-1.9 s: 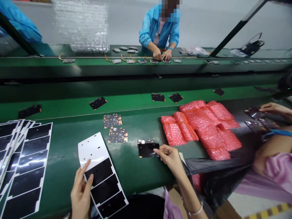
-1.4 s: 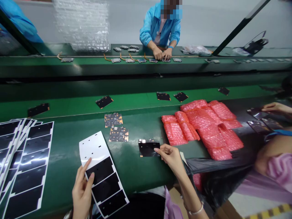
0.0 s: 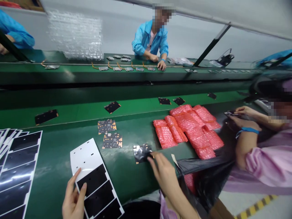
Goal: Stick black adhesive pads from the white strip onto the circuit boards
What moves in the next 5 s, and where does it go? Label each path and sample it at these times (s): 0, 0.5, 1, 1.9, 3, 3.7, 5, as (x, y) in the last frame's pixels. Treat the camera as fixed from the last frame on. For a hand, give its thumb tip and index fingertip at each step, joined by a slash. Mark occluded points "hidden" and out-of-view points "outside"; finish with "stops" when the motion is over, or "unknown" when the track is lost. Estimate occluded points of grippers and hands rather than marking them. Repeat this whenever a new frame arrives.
white backing strip with black pads: (95, 179) (96, 182) (107, 185) (114, 168) (112, 180) (92, 179) (90, 175)
circuit board: (143, 153) (185, 99) stops
circuit board: (112, 141) (112, 141) (130, 153) (129, 158) (132, 161) stops
black adhesive pad: (143, 153) (185, 99) stops
black adhesive pad: (92, 179) (89, 183) (100, 195) (116, 182) (110, 189) (132, 164) (134, 162)
black adhesive pad: (99, 198) (99, 197) (111, 209) hidden hidden (96, 182) (94, 181)
left hand: (86, 181)/(79, 170) (84, 182)/(79, 169) (93, 189)/(84, 172) (119, 199)/(128, 192) (101, 198)/(103, 184) (86, 186)/(91, 175) (84, 184)/(88, 175)
right hand: (149, 157)/(151, 155) (120, 137)/(120, 125) (129, 170)/(124, 160) (123, 191)/(117, 196) (135, 169)/(131, 163) (140, 161)/(145, 161) (141, 158)/(146, 160)

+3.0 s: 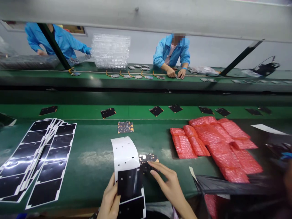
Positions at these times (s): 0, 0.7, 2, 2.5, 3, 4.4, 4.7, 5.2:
white backing strip with black pads: (128, 176) (111, 170) (109, 167) (109, 167) (109, 167) (109, 167) (108, 169) (109, 170)
circuit board: (149, 162) (150, 161) (150, 161) (150, 161) (150, 161) (150, 161) (148, 161) (136, 116)
black adhesive pad: (129, 182) (151, 162) (153, 158) (152, 158) (152, 158) (150, 158) (147, 158) (135, 116)
left hand: (118, 190)/(120, 177) (106, 175)/(111, 167) (105, 173)/(108, 166) stops
right hand: (151, 170)/(147, 164) (157, 164)/(161, 166) (157, 162)/(161, 166) (158, 162)/(162, 166) (158, 162)/(162, 166) (154, 160)/(162, 166) (152, 177)/(154, 166) (135, 122)/(138, 116)

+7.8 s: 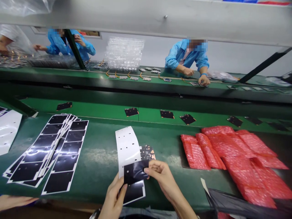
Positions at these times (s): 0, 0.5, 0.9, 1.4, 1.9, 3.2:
white backing strip with black pads: (130, 159) (110, 154) (111, 154) (111, 153) (110, 154) (109, 158)
circuit board: (147, 153) (147, 153) (147, 153) (147, 153) (147, 153) (141, 141)
black adhesive pad: (136, 172) (146, 155) (146, 154) (146, 154) (146, 154) (142, 142)
left hand: (124, 185)/(127, 174) (109, 173)/(107, 162) (109, 174)/(105, 162) (110, 173)/(107, 163) (109, 174)/(106, 163) (105, 170)/(102, 161)
right hand: (143, 170)/(147, 172) (151, 153)/(156, 156) (151, 152)/(155, 156) (151, 152)/(154, 156) (151, 153)/(154, 156) (134, 159)/(136, 145)

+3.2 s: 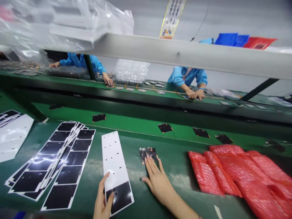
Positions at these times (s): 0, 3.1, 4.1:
white backing strip with black pads: (116, 172) (128, 165) (128, 165)
circuit board: (148, 155) (187, 129) (187, 129)
black adhesive pad: (149, 156) (187, 129) (187, 129)
red bubble-wrap bag: hidden (158, 187) (174, 167)
left hand: (110, 186)/(106, 174) (161, 186)/(149, 170) (137, 170)/(128, 157)
right hand: (140, 175)/(142, 159) outside (194, 147)/(184, 142)

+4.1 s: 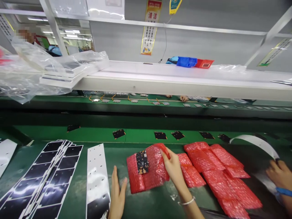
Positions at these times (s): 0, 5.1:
red bubble-wrap bag: (188, 172) (162, 206)
circuit board: (142, 162) (131, 172)
left hand: (122, 178)/(115, 168) (154, 194)/(158, 196)
right hand: (161, 150)/(157, 146) (190, 218)/(191, 197)

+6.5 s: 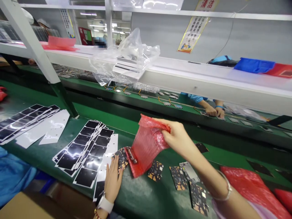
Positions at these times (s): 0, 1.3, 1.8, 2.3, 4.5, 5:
circuit board: (199, 198) (199, 198) (199, 195) (189, 215) hidden (191, 216)
circuit board: hidden hidden (150, 199) (158, 200) hidden (168, 201)

